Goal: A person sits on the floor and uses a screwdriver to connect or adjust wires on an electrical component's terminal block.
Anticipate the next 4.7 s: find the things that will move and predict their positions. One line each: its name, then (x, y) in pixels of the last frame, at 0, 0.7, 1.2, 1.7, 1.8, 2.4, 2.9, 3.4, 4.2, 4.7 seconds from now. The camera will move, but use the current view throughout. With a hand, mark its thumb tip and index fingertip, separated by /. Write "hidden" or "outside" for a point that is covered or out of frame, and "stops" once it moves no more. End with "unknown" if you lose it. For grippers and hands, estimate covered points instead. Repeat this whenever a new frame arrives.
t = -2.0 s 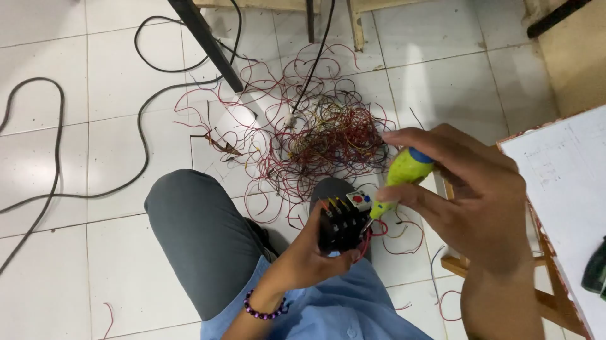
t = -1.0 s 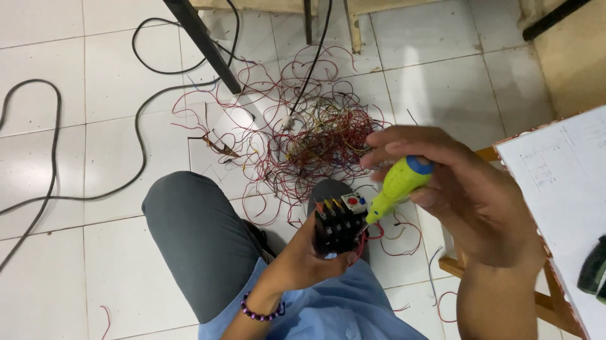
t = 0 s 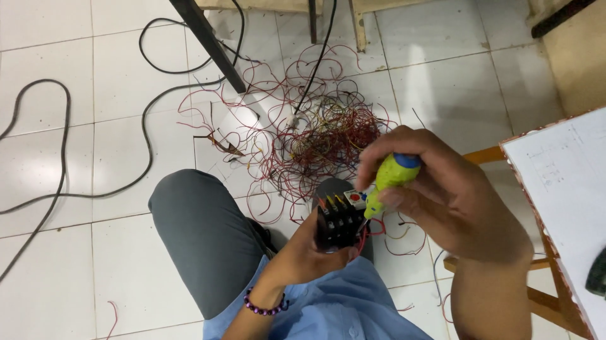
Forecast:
black overload relay with terminal block: (341, 222) (344, 229) (346, 223) (342, 226) (340, 223) (295, 202) (319, 217) (329, 229) (339, 216) (343, 209)
lime-green screwdriver with blue cap: (388, 183) (402, 222) (404, 221) (387, 229) (389, 226) (468, 253) (378, 234) (379, 218) (399, 207) (405, 194)
left hand: (361, 250)/(357, 228) (363, 252)/(364, 231) (354, 244)/(353, 207) (355, 247)/(358, 215) (353, 242)/(357, 208) (322, 217)/(323, 217) (334, 249)/(331, 215) (335, 254)/(340, 224) (353, 235)/(351, 208) (344, 228)/(341, 200)
right hand: (386, 193)/(367, 161) (404, 221)/(410, 223) (470, 157)/(450, 215) (414, 196)/(434, 237) (419, 185)/(433, 232) (597, 309)/(576, 322) (448, 189)/(454, 245) (409, 139)/(428, 199) (451, 138)/(431, 184) (459, 135)/(439, 175)

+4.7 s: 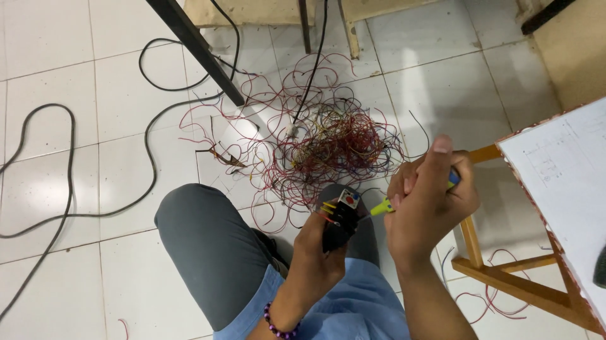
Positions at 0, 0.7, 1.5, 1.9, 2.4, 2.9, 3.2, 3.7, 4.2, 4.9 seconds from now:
black overload relay with terminal block: (341, 217) (272, 214) (285, 220) (279, 227) (255, 214) (260, 180) (241, 155) (286, 139) (422, 133) (466, 101)
lime-green screwdriver with blue cap: (398, 201) (353, 236) (374, 289) (358, 288) (309, 293) (269, 287) (310, 236) (342, 204) (498, 230) (555, 220)
left hand: (343, 236)/(339, 209) (287, 246)/(314, 205) (311, 237)/(286, 192) (301, 251)/(290, 193) (265, 230)/(270, 184) (265, 196)/(278, 178) (250, 183)/(261, 151) (299, 178)/(316, 110) (422, 176)/(467, 124) (455, 140)/(504, 87)
right hand: (444, 142)/(428, 181) (323, 246)/(313, 245) (337, 267)/(335, 256) (326, 265)/(337, 214) (302, 255)/(309, 215) (274, 240)/(260, 224) (289, 207)/(285, 201) (307, 178)/(307, 185) (453, 201)/(441, 196) (505, 203)/(506, 194)

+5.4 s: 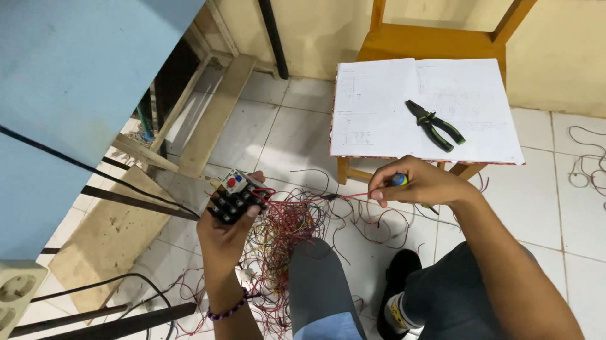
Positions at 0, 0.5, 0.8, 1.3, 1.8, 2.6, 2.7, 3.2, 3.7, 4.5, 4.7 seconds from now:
black overload relay with terminal block: (236, 197) (186, 236) (162, 285) (272, 270) (277, 269) (288, 266) (290, 265) (275, 272) (300, 285) (286, 280) (288, 279)
lime-green screwdriver with blue cap: (403, 183) (390, 186) (376, 178) (347, 213) (345, 232) (361, 225) (361, 224) (460, 165) (372, 242) (383, 205) (383, 203)
long red lead wire: hidden hidden hidden hidden hidden hidden hidden hidden (328, 306) (314, 310) (317, 311)
short red wire piece: (367, 195) (358, 199) (351, 194) (324, 243) (334, 260) (329, 223) (330, 223) (386, 127) hidden hidden hidden
left hand: (259, 209)/(253, 189) (203, 238)/(201, 233) (177, 283)/(165, 254) (283, 275)/(301, 269) (292, 269)/(301, 252) (313, 267)/(319, 259) (315, 266)/(323, 258) (298, 276)/(301, 264) (329, 289)/(323, 267) (309, 295)/(317, 273) (309, 293)/(318, 270)
right hand: (374, 198)/(370, 202) (367, 204)/(353, 198) (351, 195)/(351, 196) (312, 230)/(308, 226) (314, 237)/(317, 236) (354, 214)/(334, 229) (350, 212)/(336, 225) (418, 150)/(425, 156) (339, 263)/(324, 247) (354, 212)/(341, 200) (356, 209)/(351, 206)

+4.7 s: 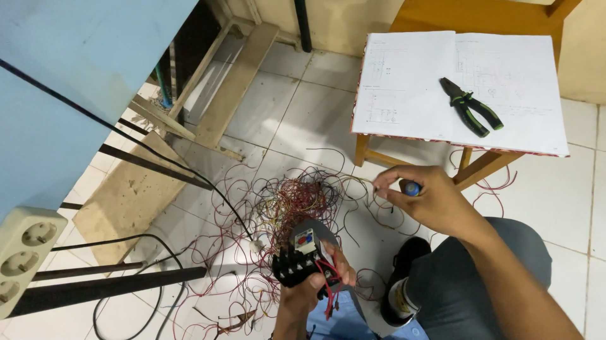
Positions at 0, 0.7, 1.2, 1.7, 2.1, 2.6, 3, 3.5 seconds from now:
black overload relay with terminal block: (302, 259) (318, 263) (313, 254) (311, 250) (288, 237) (215, 247) (195, 229) (218, 208)
lime-green screwdriver with blue cap: (410, 189) (388, 228) (385, 230) (383, 249) (395, 209) (397, 183) (365, 177) (357, 188)
long red lead wire: (329, 295) (346, 298) (339, 289) (339, 284) (343, 244) (311, 221) (286, 204) (286, 191)
left hand: (323, 276)/(333, 253) (344, 274)/(341, 240) (336, 266)/(338, 232) (337, 260)/(333, 239) (319, 245)/(316, 221) (241, 247)/(229, 213) (231, 223)/(213, 204) (246, 208)/(245, 207)
right hand: (379, 192)/(374, 189) (356, 252)/(347, 245) (350, 245)/(353, 247) (359, 245)/(363, 250) (376, 213)/(372, 219) (364, 180)/(361, 182) (334, 175)/(335, 179) (324, 185)/(326, 189)

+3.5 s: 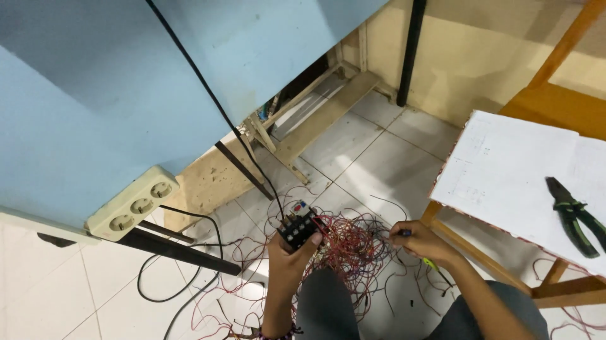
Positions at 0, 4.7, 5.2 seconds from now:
right hand: (389, 240)/(390, 244) (372, 243)/(373, 241) (371, 246)/(373, 252)

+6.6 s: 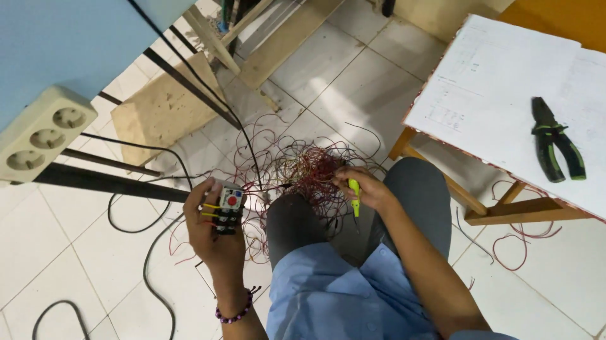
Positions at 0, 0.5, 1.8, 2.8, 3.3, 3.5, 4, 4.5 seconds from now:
black overload relay with terminal block: (228, 209) (89, 273) (22, 205) hidden hidden hidden (142, 278) (233, 234)
lime-green screwdriver with blue cap: (354, 192) hidden (476, 163) (468, 158) (452, 137) (473, 114) (349, 167) (309, 209)
long red lead wire: (284, 187) (225, 240) (236, 175) (218, 188) (236, 224) (309, 239) (270, 272) (282, 298)
left hand: (233, 198)/(217, 186) (129, 240)/(51, 252) (61, 188)/(28, 191) unknown
right hand: (336, 176)/(337, 181) (298, 227)/(294, 229) (442, 175)/(436, 171) (432, 163)/(430, 165) (427, 130)/(421, 135) (442, 89)/(434, 93) (296, 173)/(286, 160) (275, 220)/(272, 213)

